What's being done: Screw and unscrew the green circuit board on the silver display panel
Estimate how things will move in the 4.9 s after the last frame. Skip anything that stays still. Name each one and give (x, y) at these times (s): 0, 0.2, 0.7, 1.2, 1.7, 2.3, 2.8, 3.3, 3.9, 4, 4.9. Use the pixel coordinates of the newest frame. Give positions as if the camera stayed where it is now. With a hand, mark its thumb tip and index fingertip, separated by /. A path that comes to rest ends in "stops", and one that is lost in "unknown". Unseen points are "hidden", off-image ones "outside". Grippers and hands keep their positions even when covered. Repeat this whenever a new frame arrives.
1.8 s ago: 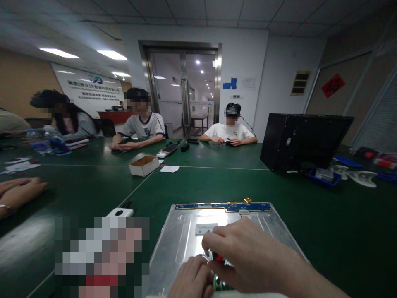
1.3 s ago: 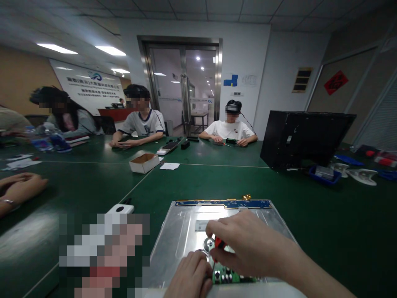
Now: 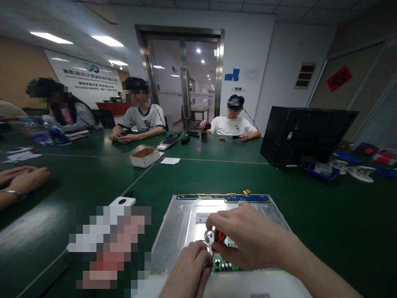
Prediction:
red and black screwdriver: (219, 237) (218, 238) (218, 240) (217, 239) (218, 242) (219, 243) stops
left hand: (208, 270)/(214, 269) (208, 269)/(214, 268) (209, 268)/(214, 259) (208, 268)/(213, 259) (209, 266)/(212, 262) (209, 266)/(212, 260) (209, 267)/(211, 263) (210, 266)/(211, 259) (211, 268)/(211, 263) (211, 268)/(210, 266) (210, 267)/(213, 258)
right hand: (218, 245)/(215, 238) (219, 245)/(215, 239) (219, 249)/(216, 244) (217, 247)/(216, 243) (214, 250)/(217, 244) (214, 251)/(217, 246) (211, 254)/(217, 245) (218, 252)/(216, 246) (219, 253)/(215, 248) (220, 255)/(216, 249) (218, 250)/(215, 246)

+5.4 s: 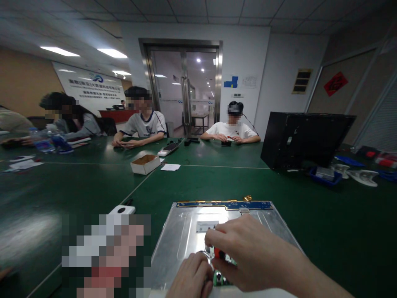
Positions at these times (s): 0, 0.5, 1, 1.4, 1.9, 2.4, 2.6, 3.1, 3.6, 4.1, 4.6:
left hand: (210, 281)/(214, 271) (211, 278)/(217, 272) (211, 279)/(216, 271) (212, 281)/(214, 278) (212, 281)/(214, 279) (209, 281)/(215, 276) (209, 281)/(216, 271) stops
right hand: (219, 261)/(218, 258) (214, 268)/(215, 253) (215, 271)/(216, 259) (220, 264)/(216, 257) (218, 258)/(210, 249) (218, 265)/(216, 255) (213, 265)/(217, 255) (215, 258)/(217, 253) (209, 270)/(217, 256) (210, 272)/(217, 257) (215, 262)/(215, 252)

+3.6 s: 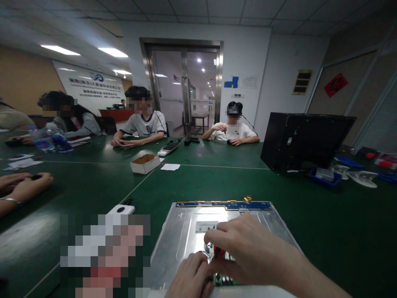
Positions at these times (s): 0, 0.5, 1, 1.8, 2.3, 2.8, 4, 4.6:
left hand: (211, 280)/(215, 272) (211, 279)/(215, 272) (211, 280)/(215, 271) (210, 281)/(214, 270) (208, 282)/(214, 274) (207, 282)/(211, 280) (209, 282)/(214, 277) (207, 283)/(213, 280)
right hand: (209, 270)/(217, 257) (210, 272)/(216, 257) (215, 262)/(214, 252) (218, 263)/(216, 256) (218, 263)/(216, 252) (213, 262)/(216, 251) (216, 260)/(216, 255) (215, 264)/(217, 254)

